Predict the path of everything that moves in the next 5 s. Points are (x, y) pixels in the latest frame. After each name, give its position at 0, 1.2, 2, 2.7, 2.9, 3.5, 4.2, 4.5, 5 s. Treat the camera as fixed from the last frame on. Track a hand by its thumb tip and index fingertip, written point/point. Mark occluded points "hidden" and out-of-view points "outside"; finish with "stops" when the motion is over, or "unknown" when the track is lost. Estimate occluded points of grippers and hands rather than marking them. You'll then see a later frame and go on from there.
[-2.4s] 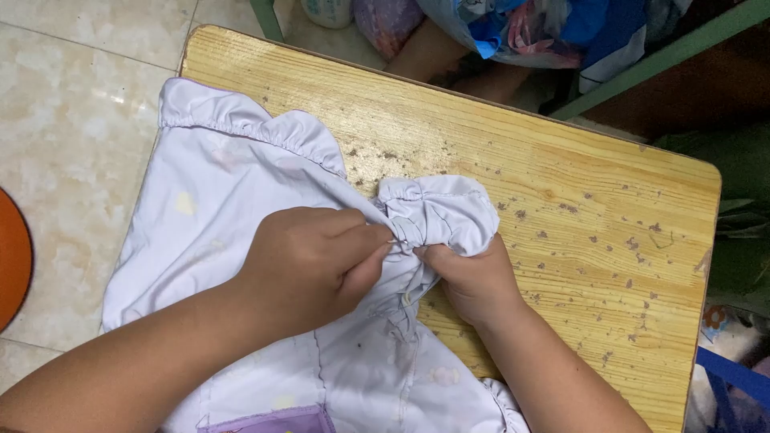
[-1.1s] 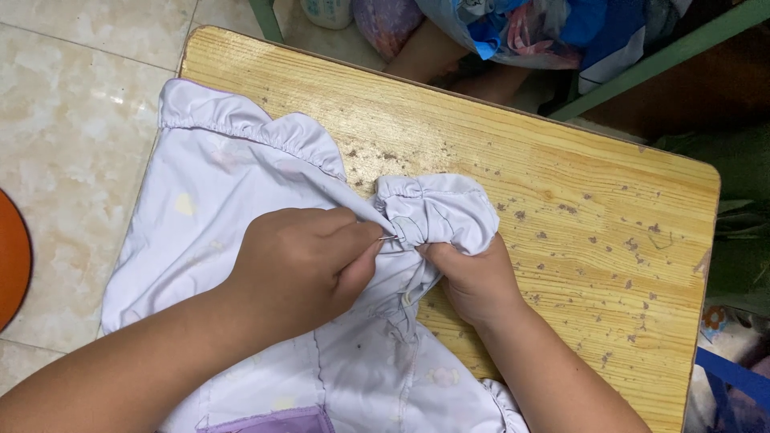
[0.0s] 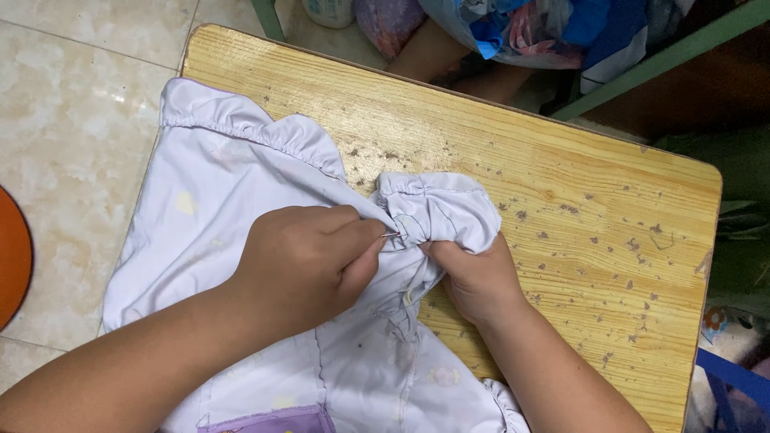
small metal-tipped seam ripper: (387, 235) (387, 236) (374, 248) (395, 238) (396, 238) (403, 253) (396, 236) (399, 244) (394, 235)
left hand: (371, 233)/(363, 251) (367, 233)/(351, 259) (382, 235)/(398, 233) (384, 240)/(385, 233) (386, 239)/(385, 234) (385, 255)/(400, 248) (383, 234)/(381, 247) (380, 244)/(389, 250) (377, 234)/(377, 246)

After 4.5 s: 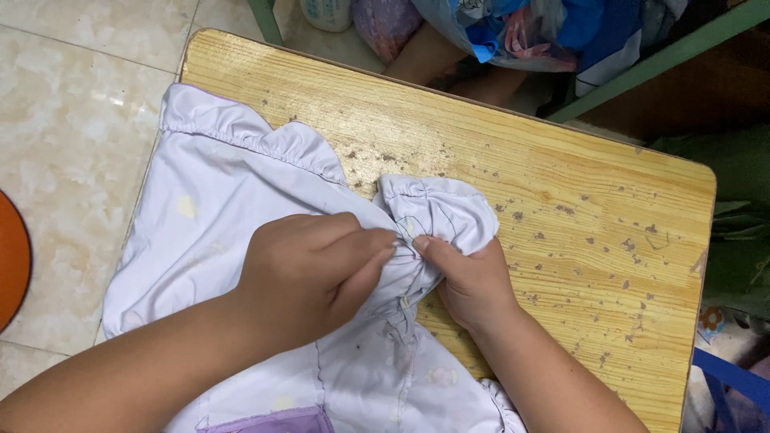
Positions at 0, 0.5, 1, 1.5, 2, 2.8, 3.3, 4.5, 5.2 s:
small metal-tipped seam ripper: (396, 244) (391, 236) (391, 238) (393, 231) (413, 245) (390, 236) stops
left hand: (378, 245)/(386, 251) (374, 235)/(374, 246) (375, 236)/(374, 250) (378, 233)/(370, 248) (399, 246)/(402, 245) (375, 237)/(370, 248) (375, 239)/(384, 243) (375, 234)/(374, 241) (374, 237)/(380, 240)
right hand: (419, 240)/(424, 205) (416, 241)/(421, 201) (417, 239)/(427, 199) (414, 243)/(421, 208) (410, 254)/(415, 216) (415, 243)/(421, 203) stops

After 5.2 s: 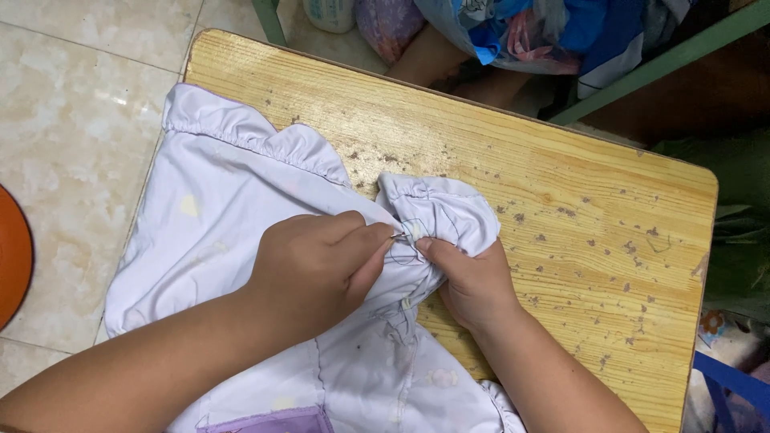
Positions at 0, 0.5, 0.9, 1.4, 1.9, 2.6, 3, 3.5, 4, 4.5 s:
small metal-tipped seam ripper: (395, 236) (395, 236) (399, 233) (410, 237) (399, 228) (393, 236) (399, 233) stops
left hand: (376, 238)/(383, 241) (381, 236)/(380, 243) (381, 237)/(385, 241) (391, 242)/(412, 238) (379, 235)/(391, 226) (375, 238)/(382, 237) (376, 232)/(386, 236) (374, 233)/(375, 242) (373, 230)/(366, 256) (381, 239)/(391, 233)
right hand: (419, 242)/(427, 203) (419, 242)/(428, 202) (419, 241)/(426, 204) (411, 253)/(424, 208) (403, 250)/(406, 219) (416, 244)/(422, 201) stops

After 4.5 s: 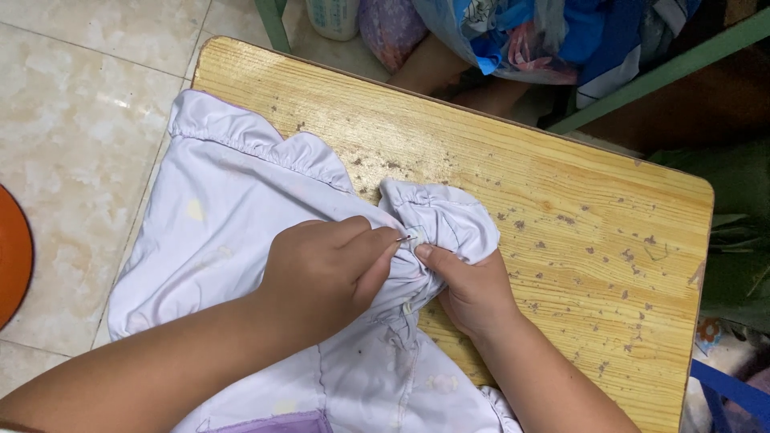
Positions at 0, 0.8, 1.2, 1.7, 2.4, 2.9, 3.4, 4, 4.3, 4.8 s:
left hand: (384, 243)/(394, 238) (380, 235)/(374, 255) (382, 237)/(385, 240) (381, 235)/(379, 244) (389, 242)/(401, 244) (374, 237)/(373, 256) (380, 240)/(386, 244) (379, 240)/(383, 245) (383, 249)/(395, 243) (378, 235)/(379, 245)

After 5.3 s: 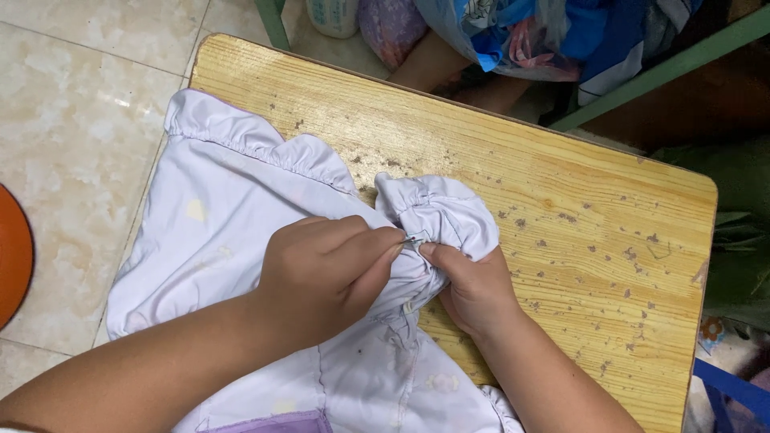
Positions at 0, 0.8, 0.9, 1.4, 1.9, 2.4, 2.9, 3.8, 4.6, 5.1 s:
pale lavender ruffled garment: (314, 204) (316, 205) (315, 205) (315, 206) (315, 206) (316, 205) (316, 206) (315, 205) (310, 201) (297, 197)
small metal-tipped seam ripper: (407, 241) (401, 238) (399, 237) (399, 238) (400, 235) (399, 236) (401, 237) (405, 234) (391, 234) (459, 228)
left hand: (384, 238)/(396, 240) (379, 241)/(386, 244) (380, 241)/(391, 236) (379, 241)/(388, 240) (380, 239)/(390, 238) (380, 240)/(390, 237) (380, 240)/(390, 239) (383, 239)/(396, 237) (378, 241)/(379, 236) (421, 231)/(421, 235)
right hand: (421, 248)/(428, 203) (427, 246)/(429, 205) (427, 245)/(428, 202) (426, 246)/(428, 200) (427, 246)/(428, 208) (426, 245)/(428, 201) (425, 245)/(425, 206) (424, 247)/(428, 205) (426, 239)/(423, 197) (417, 259)/(423, 228)

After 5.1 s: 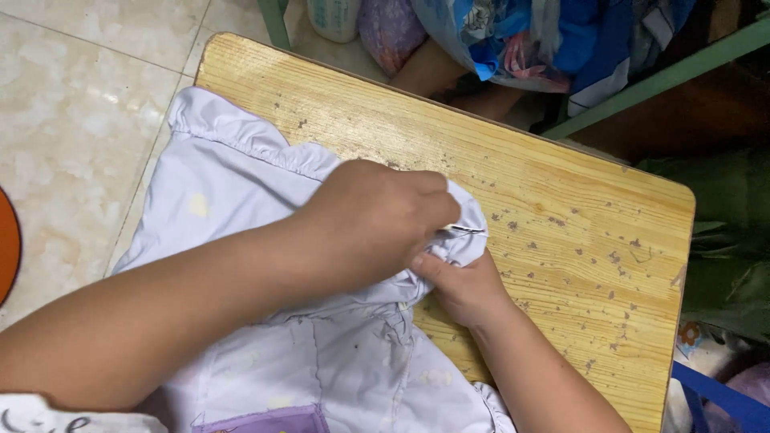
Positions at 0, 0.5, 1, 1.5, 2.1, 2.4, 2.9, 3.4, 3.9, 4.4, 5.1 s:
pale lavender ruffled garment: (301, 197) (321, 211) stops
small metal-tipped seam ripper: (458, 229) (408, 236) (410, 236) (412, 234) (405, 222) (413, 236) stops
left hand: (422, 231)/(422, 235) (372, 249)/(398, 232) (369, 248)/(400, 234) (372, 243)/(403, 235) (364, 239)/(397, 220) (368, 246)/(401, 236) (367, 244)/(400, 234) (377, 241)/(413, 230) (368, 241)/(401, 234) stops
right hand: (416, 260)/(421, 230) (423, 249)/(425, 199) (422, 249)/(425, 200) (421, 247)/(425, 203) (421, 244)/(428, 196) (424, 244)/(425, 198) (425, 244)/(426, 204) (422, 243)/(424, 197) stops

